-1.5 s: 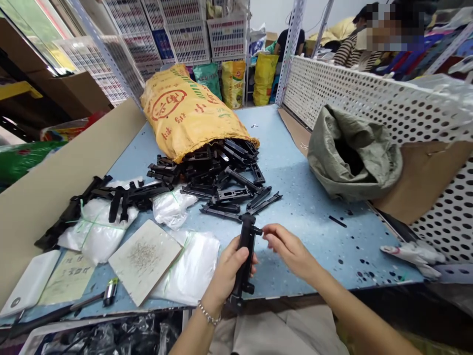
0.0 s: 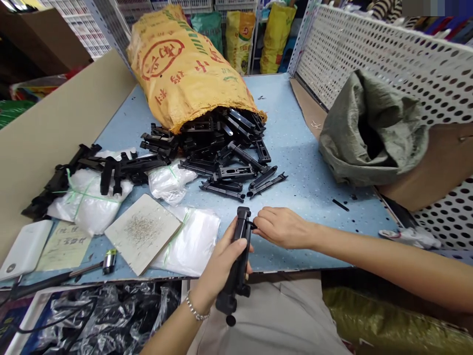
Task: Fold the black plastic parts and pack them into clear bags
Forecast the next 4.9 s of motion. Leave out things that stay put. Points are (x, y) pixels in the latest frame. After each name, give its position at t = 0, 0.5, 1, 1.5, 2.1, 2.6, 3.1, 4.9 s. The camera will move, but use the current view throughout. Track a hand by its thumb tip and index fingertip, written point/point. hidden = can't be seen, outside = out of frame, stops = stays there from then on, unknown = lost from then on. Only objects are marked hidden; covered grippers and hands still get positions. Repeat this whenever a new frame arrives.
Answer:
pair of black plastic parts: (237, 260) (238, 251) (231, 237) (245, 235) (251, 238) stops
pair of black plastic parts: (267, 182) (267, 182) (267, 182) (267, 179) (256, 212) (239, 226) (221, 229) (268, 238)
pair of black plastic parts: (236, 173) (236, 173) (236, 173) (236, 173) (236, 173) (236, 173) (236, 173) (219, 215)
left hand: (246, 238)/(239, 218) (246, 232)/(237, 213) (234, 220)/(228, 208) (238, 227)/(234, 213) (267, 211)/(256, 193) (242, 206)/(240, 199) (221, 213)/(221, 210) (229, 220)/(200, 206)
right hand: (253, 232)/(260, 235) (252, 227)/(257, 226) (247, 243)/(249, 244) (254, 203)/(248, 202) (270, 203)/(264, 190) (255, 230)/(259, 229) (262, 200)/(255, 199) (242, 236)/(244, 247)

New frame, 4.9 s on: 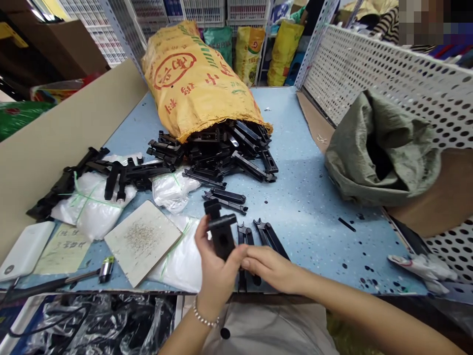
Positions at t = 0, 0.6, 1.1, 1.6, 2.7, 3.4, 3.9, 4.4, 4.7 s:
pair of black plastic parts: (272, 242) (272, 242) (272, 242) (272, 242) (272, 242) (308, 246) (305, 234) stops
pair of black plastic parts: (221, 233) (247, 257) (273, 247) stops
pair of black plastic parts: (250, 166) (245, 181) (247, 243) (215, 244) (255, 243) stops
pair of black plastic parts: hidden hidden hidden (270, 164) (256, 273) (228, 252) (249, 251) (229, 260) (200, 247)
left hand: (230, 236)/(202, 218) (242, 231)/(225, 210) (250, 231)/(243, 215) (218, 227)/(212, 212) (251, 248)/(246, 230) (228, 235)/(226, 226) unknown
right hand: (242, 254)/(244, 265) (251, 194)/(251, 187) (255, 217)/(254, 222) (253, 222)/(252, 229) (259, 235)/(260, 243) (298, 245)/(298, 235) (262, 279)/(258, 244) (241, 278)/(234, 264) (217, 261)/(208, 258)

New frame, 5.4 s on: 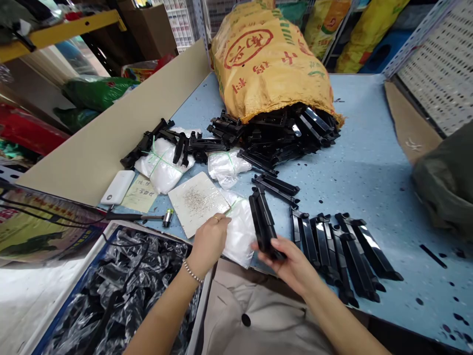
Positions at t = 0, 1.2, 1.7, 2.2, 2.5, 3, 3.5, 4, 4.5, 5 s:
pair of black plastic parts: (305, 238) (305, 238) (305, 238) (303, 238) (292, 235) (271, 240) (261, 236) (279, 233) (269, 258) (227, 265)
pair of black plastic parts: (264, 225) (135, 330) (134, 340) hidden hidden hidden hidden hidden hidden hidden
clear plastic bag: (238, 229) (142, 324) (137, 337) hidden hidden hidden hidden hidden hidden hidden
clear plastic bag: hidden hidden hidden hidden hidden (242, 236) (239, 236) (246, 228) (246, 225) (229, 268)
left hand: (224, 230)/(234, 227) (165, 338)/(173, 325) outside/(139, 353) (182, 304)/(179, 311) (256, 246)/(249, 243) (251, 233)/(246, 236) (244, 230)/(241, 221) (232, 237)/(243, 226) (237, 249)/(251, 225) (249, 324)/(253, 300)
right hand: (271, 242)/(262, 244) (223, 335)/(212, 314) (228, 311)/(222, 303) (303, 253)/(304, 243) (301, 244)/(302, 232) (271, 251)/(263, 245) (262, 248)/(253, 246) (284, 245)/(274, 238) (273, 261)/(266, 262) (256, 296)/(247, 276)

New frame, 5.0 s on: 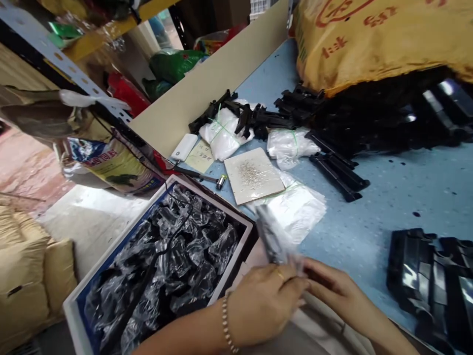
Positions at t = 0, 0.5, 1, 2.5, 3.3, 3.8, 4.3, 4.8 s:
pair of black plastic parts: (414, 276) (414, 276) (414, 276) (387, 219) (397, 226) (428, 236) stops
pair of black plastic parts: (275, 240) (226, 232) hidden hidden hidden hidden hidden hidden
stack of clear plastic bags: (296, 207) (296, 207) (296, 207) (296, 207) (296, 207) (288, 215) (305, 199) (289, 203)
clear plastic bag: (277, 243) (226, 232) hidden hidden hidden hidden hidden hidden
left hand: (294, 299)/(301, 281) (232, 233)/(230, 229) (230, 221)/(217, 212) (302, 206)/(292, 206) (273, 217)/(294, 199) (243, 205)/(267, 196) unknown
right hand: (305, 278)/(294, 258) (296, 259)/(285, 252) (311, 261)/(298, 255) (390, 239)/(363, 233) (397, 242)/(397, 224) (293, 199)/(295, 194) (351, 166)/(332, 178) (303, 198)/(301, 195)

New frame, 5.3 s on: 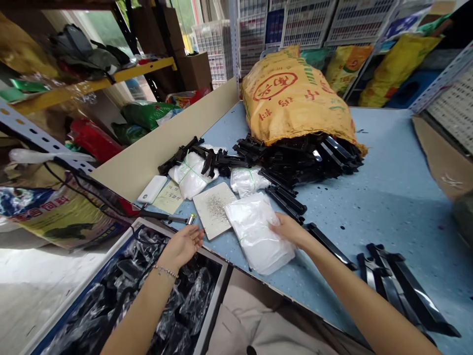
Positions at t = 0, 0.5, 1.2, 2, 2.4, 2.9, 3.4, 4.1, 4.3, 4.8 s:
stack of clear plastic bags: (258, 232) (257, 235) (244, 235) stops
square speckled white tile: (216, 209) (205, 202) (219, 203) (230, 201) (230, 201) (230, 201) (230, 201) (222, 199) (223, 198) (221, 205)
clear plastic bag: hidden hidden hidden (288, 254) (288, 243) (301, 216) (256, 222) (242, 234) (243, 236) (286, 244)
left hand: (199, 228)/(199, 228) (202, 219)/(199, 212) (214, 219)/(211, 215) (260, 218)/(259, 207) (274, 221)/(271, 222) (319, 305)/(316, 298) (239, 210)/(238, 203) (212, 219)/(203, 211) (212, 216)/(202, 207) (254, 230)/(245, 213)
right hand: (270, 229)/(267, 222) (266, 229)/(266, 226) (262, 218)/(260, 207) (299, 215)/(298, 216) (307, 230)/(304, 229) (311, 216)/(310, 217) (270, 227)/(256, 215) (246, 232)/(233, 223) (243, 230)/(232, 222) (287, 229)/(273, 220)

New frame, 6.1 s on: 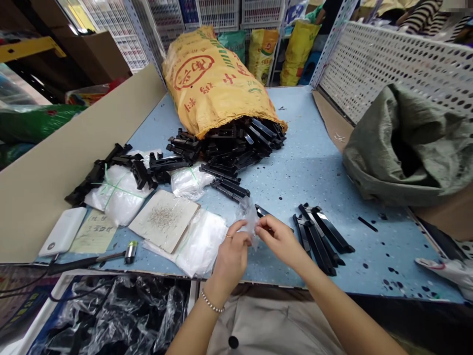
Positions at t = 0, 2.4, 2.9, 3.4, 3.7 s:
pair of black plastic parts: (313, 241) (313, 241) (311, 243) (290, 243) (239, 248)
right hand: (256, 230)/(256, 232) (231, 292)/(229, 290) (311, 250)/(313, 244) (291, 253)/(287, 247) (236, 262)/(231, 258)

